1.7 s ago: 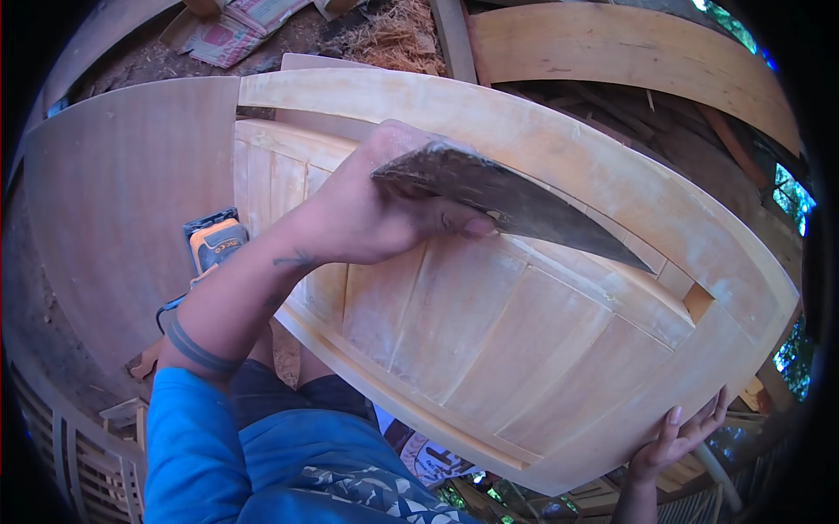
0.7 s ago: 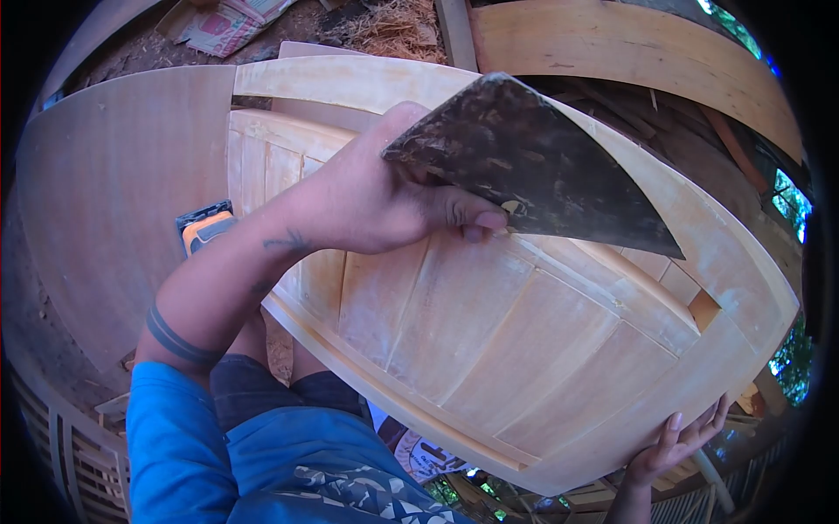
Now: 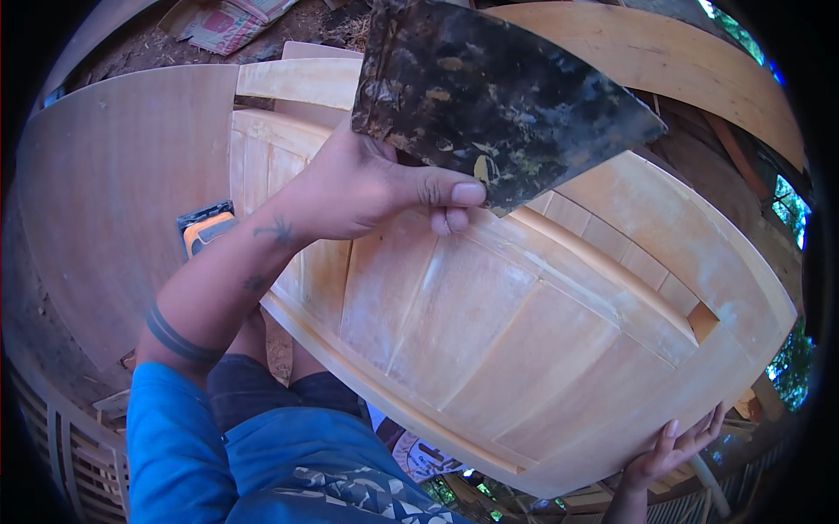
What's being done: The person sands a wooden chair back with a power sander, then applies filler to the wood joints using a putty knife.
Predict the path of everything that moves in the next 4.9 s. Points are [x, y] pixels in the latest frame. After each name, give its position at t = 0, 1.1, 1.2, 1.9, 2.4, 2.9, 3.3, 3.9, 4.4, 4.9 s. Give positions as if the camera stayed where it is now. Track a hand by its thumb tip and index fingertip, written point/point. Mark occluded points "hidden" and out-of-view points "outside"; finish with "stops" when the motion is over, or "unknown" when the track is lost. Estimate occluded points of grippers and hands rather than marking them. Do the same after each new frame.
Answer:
stained metal putty scraper: [485, 98] [413, 177] [415, 185] [417, 195] [386, 170] [382, 176] [383, 183] [392, 191] [338, 164] [439, 151]
left hand: [477, 192]/[481, 163] [456, 240]/[455, 217] [450, 242]/[453, 217] [463, 245]/[464, 234] [448, 230]/[449, 232] [440, 232]/[439, 219] [447, 249]/[448, 226] [451, 238]/[455, 223] [421, 211]/[425, 218] [488, 229]/[479, 223]

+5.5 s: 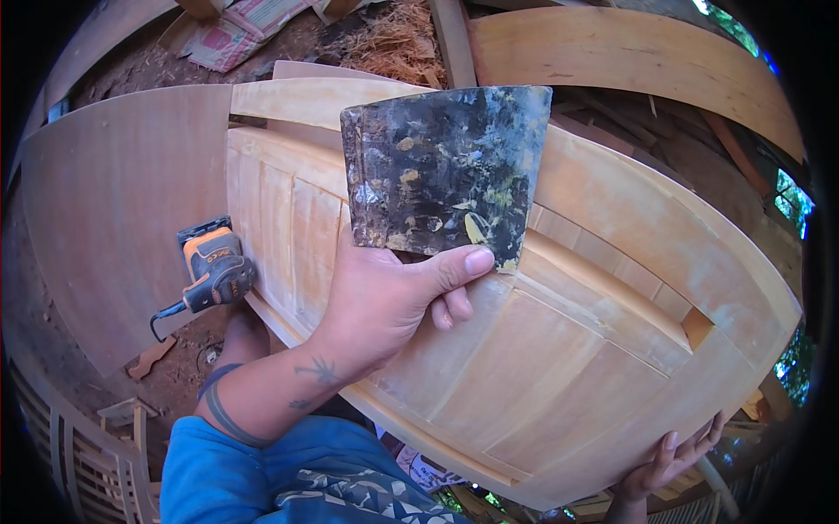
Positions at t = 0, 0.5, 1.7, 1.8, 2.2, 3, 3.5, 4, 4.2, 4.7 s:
stained metal putty scraper: [443, 174] [471, 185] [545, 211] [546, 212] [543, 204] [333, 82] [528, 282] [563, 336] [564, 348] [570, 425]
slatted wooden chair back panel: [482, 305] [481, 307] [500, 316] stops
left hand: [485, 248]/[475, 242] [513, 271]/[502, 268] [578, 306]/[558, 286] [580, 306]/[560, 286] [575, 294]/[560, 275] [425, 218]/[393, 162] [540, 328]/[549, 293] [562, 335]/[581, 319] [565, 338]/[582, 324] [545, 375]/[581, 363]

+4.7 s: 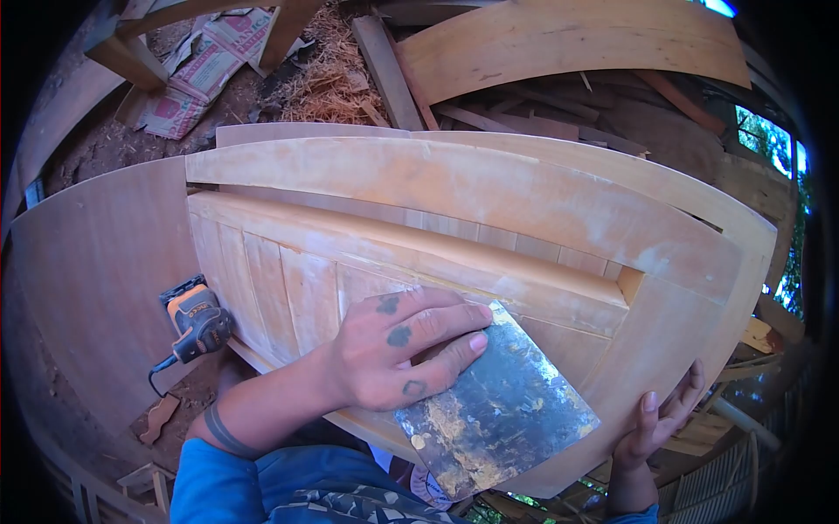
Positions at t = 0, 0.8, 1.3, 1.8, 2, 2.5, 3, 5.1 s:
stained metal putty scraper: [493, 400] [503, 400] [511, 397] [508, 393] [506, 392] [499, 391] [493, 380] [470, 206]
left hand: [459, 357]/[482, 338] [479, 349]/[487, 344] [479, 355]/[481, 350] [477, 344]/[461, 350] [475, 341]/[453, 350] [462, 342]/[454, 343] [464, 333]/[445, 347] [483, 285]/[470, 259]

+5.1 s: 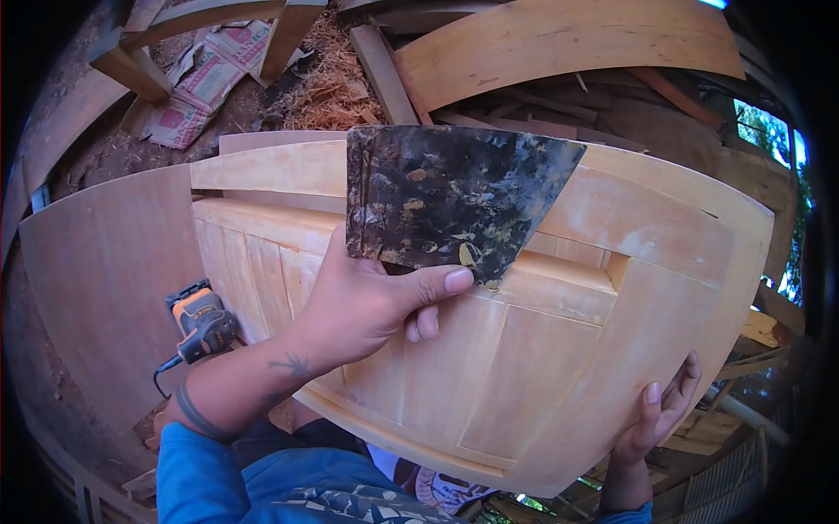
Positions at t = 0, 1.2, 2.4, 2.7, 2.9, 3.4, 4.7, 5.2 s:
stained metal putty scraper: [452, 199] [379, 179] [495, 272] [496, 264] [500, 247] [558, 245] [512, 208] [543, 249]
left hand: [466, 273]/[454, 251] [416, 256]/[407, 232] [453, 280]/[467, 268] [454, 282]/[455, 264] [457, 274]/[442, 264] [486, 273]/[499, 246] [484, 264]/[488, 232] [494, 280]/[506, 238]

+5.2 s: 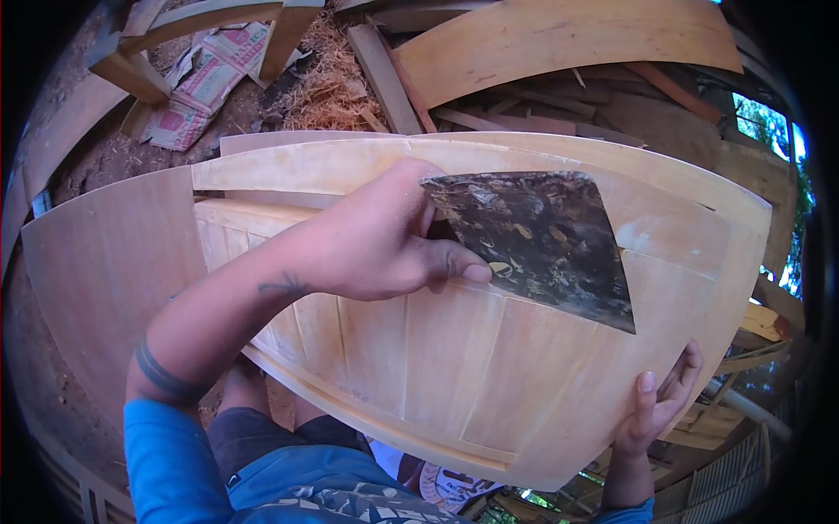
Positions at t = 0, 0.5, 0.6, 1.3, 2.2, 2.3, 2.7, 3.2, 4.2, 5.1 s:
stained metal putty scraper: [537, 242] [482, 178] [489, 190] [482, 216] [477, 294] [485, 283] [543, 232] [456, 227] [538, 259] [458, 243]
left hand: [490, 272]/[501, 232] [461, 249]/[461, 212] [467, 254]/[468, 220] [459, 260]/[464, 241] [442, 273]/[452, 263] [441, 270]/[461, 262] [480, 267]/[471, 253] [432, 271]/[444, 231] [456, 262]/[457, 262] [425, 272]/[441, 247]

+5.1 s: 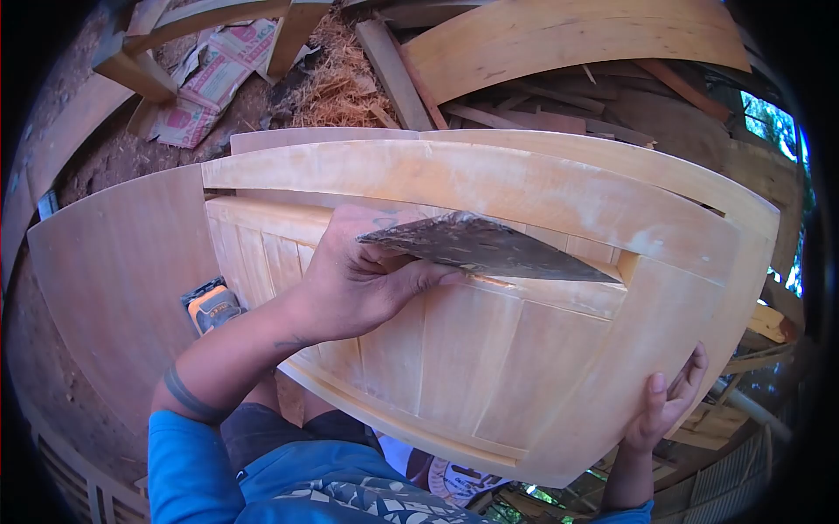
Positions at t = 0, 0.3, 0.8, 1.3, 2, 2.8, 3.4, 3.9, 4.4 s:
stained metal putty scraper: [478, 248] [468, 248] [467, 260] [467, 327] [553, 227] [368, 141] [236, 229] [221, 306] [213, 313]
slatted wooden chair back panel: [446, 307] [447, 306] [448, 307] [448, 305] [446, 304] [449, 301] [418, 298] [383, 305] [390, 289]
left hand: [445, 276]/[462, 252] [441, 275]/[451, 263] [443, 279]/[455, 265] [443, 306]/[445, 277] [473, 256]/[458, 253] [388, 227]/[391, 218] [274, 281]/[280, 279] [254, 344]/[258, 342] [245, 347]/[249, 343]
right hand: [660, 377]/[692, 335] [659, 378]/[690, 334] [659, 378]/[690, 334] [656, 382]/[690, 336] [657, 378]/[690, 333] [659, 378]/[689, 334] [625, 400]/[673, 370] [509, 311]/[495, 288] [480, 268]/[486, 261]

